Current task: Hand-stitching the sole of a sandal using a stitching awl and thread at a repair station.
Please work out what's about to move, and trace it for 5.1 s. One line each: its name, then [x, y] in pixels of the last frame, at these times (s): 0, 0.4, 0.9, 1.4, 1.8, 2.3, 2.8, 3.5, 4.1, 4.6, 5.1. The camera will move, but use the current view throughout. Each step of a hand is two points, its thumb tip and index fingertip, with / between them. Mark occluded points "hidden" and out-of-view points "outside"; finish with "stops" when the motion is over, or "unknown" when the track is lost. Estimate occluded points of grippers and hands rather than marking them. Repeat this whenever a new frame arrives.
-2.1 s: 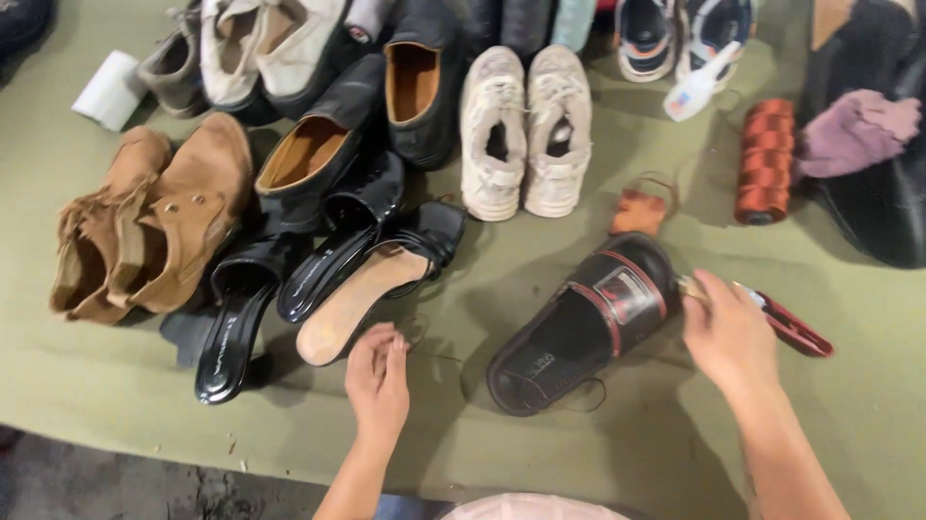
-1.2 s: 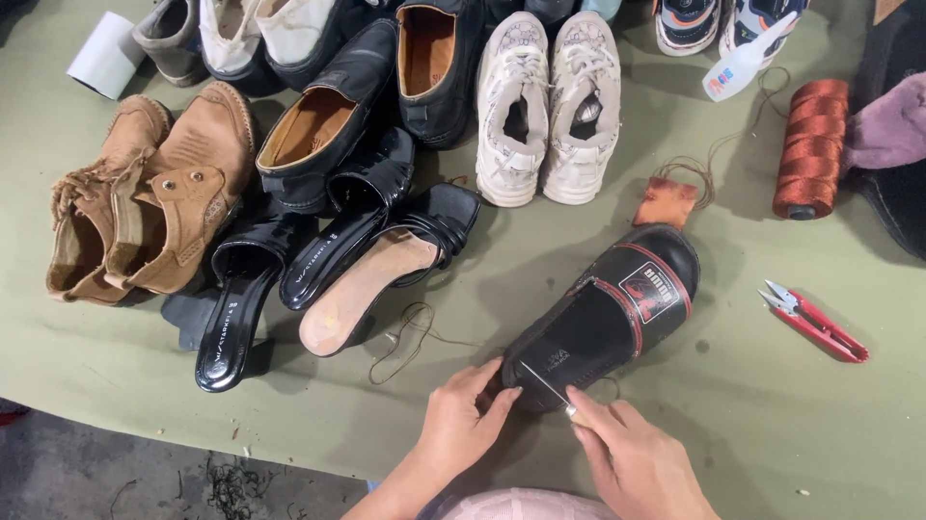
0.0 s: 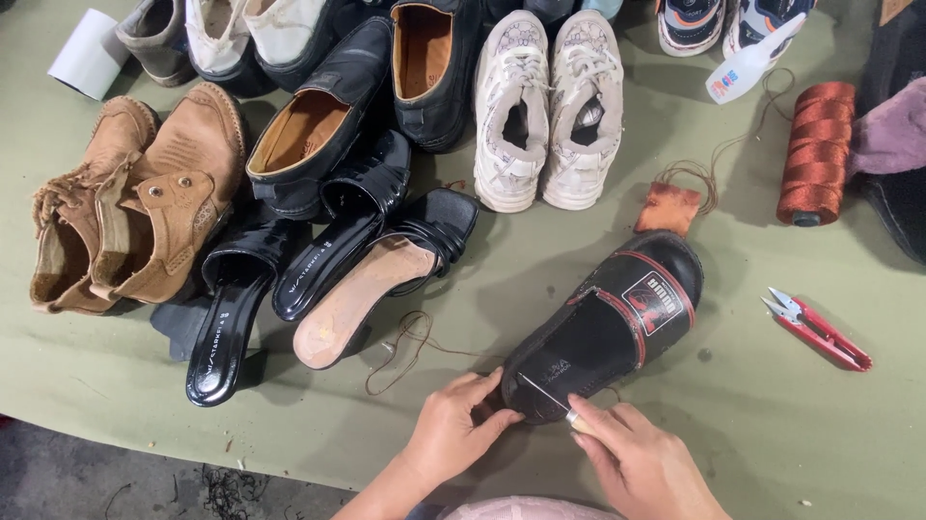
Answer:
black slide sandal with red trim: [605, 328] [605, 327] [605, 327] [605, 326] [607, 324] [602, 308] [606, 325] [606, 356] stops
wooden-handled stitching awl: [574, 419] [574, 418] [574, 418] [569, 418] [551, 406] [536, 395] [540, 399] [581, 457] [579, 470] [581, 465] [587, 465]
loose length of brown stitching thread: [422, 341] [422, 341] [422, 341] [422, 341] [422, 341] [422, 341] [422, 341] [421, 349] [431, 368] [426, 376] [444, 360]
left hand: [517, 416]/[501, 370] [518, 415]/[503, 371] [517, 415]/[503, 370] [517, 414]/[505, 375] [515, 412]/[501, 373] [515, 410]/[500, 371] [521, 420]/[506, 381] [496, 419]/[512, 414] [525, 407]/[519, 405] [515, 392]/[518, 395] [492, 395]/[483, 358]
right hand: [588, 440]/[575, 402] [587, 440]/[574, 401] [588, 440]/[575, 402] [583, 438]/[568, 400] [573, 442]/[555, 398] [577, 439]/[543, 389] [560, 429]/[545, 392] [584, 481]/[574, 435] [585, 490]/[571, 451] [590, 484]/[575, 449] [594, 483]/[575, 449]

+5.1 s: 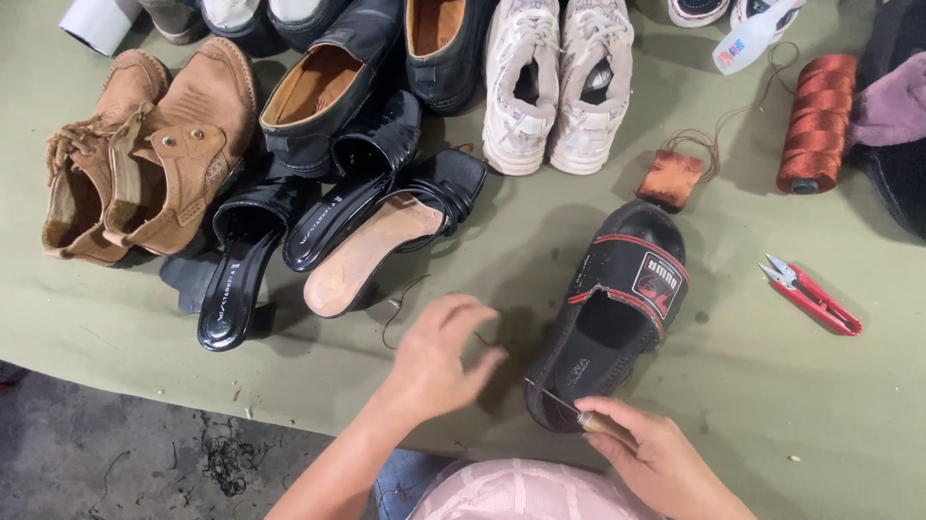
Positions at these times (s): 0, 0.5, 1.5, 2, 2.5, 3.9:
black slide sandal with red trim: [608, 315] [608, 315] [590, 313] [591, 316] [593, 313] [583, 322]
wooden-handled stitching awl: [589, 422] [589, 434] [590, 442] [595, 445] [656, 467] [624, 464]
loose length of brown stitching thread: [394, 332] [394, 332] [394, 332] [394, 332] [394, 332] [430, 352]
left hand: [500, 350]/[492, 314] [563, 432]/[570, 369] [557, 423]/[555, 379] [560, 423]/[557, 383] [562, 417]/[557, 382] [503, 426]/[511, 411]
right hand: [595, 438]/[577, 407] [591, 451]/[572, 417] [627, 499]/[597, 437] outside/[601, 439] [663, 475]/[635, 459] [630, 491]/[612, 443]

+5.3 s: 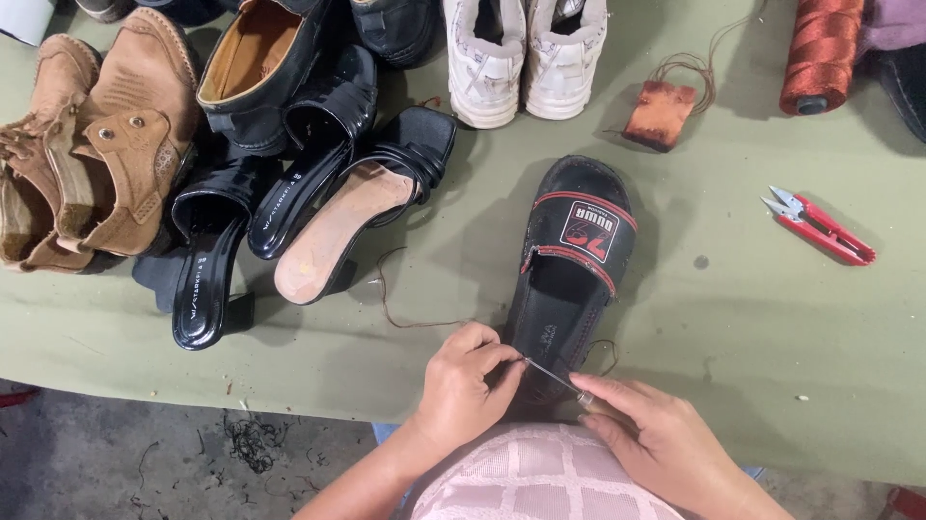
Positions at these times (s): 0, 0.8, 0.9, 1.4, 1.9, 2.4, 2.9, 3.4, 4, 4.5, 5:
wooden-handled stitching awl: [586, 399] [575, 392] [575, 391] [657, 369] [682, 320] [649, 323] [646, 342] stops
loose length of brown stitching thread: [427, 325] [419, 325] [416, 325] [419, 327] [421, 325] [418, 331] [414, 329] [407, 323] [386, 316] [376, 325] [375, 336]
left hand: [517, 357]/[517, 357] [511, 364]/[515, 372] [514, 369]/[518, 373] [522, 382]/[518, 391] [491, 367]/[493, 376] [475, 375]/[484, 371] [495, 375]/[508, 373] [467, 353]/[472, 347] [482, 326]/[492, 319] [503, 330]/[501, 303] [512, 363]/[520, 327]
right hand: [590, 423]/[572, 378] [583, 410]/[565, 367] [583, 412]/[568, 370] [664, 393]/[656, 351] [677, 333]/[685, 301] [639, 352]/[641, 332] [515, 402]/[515, 360] [504, 379]/[505, 357] [492, 366]/[500, 352] [514, 377]/[522, 386] [527, 353]/[535, 370]

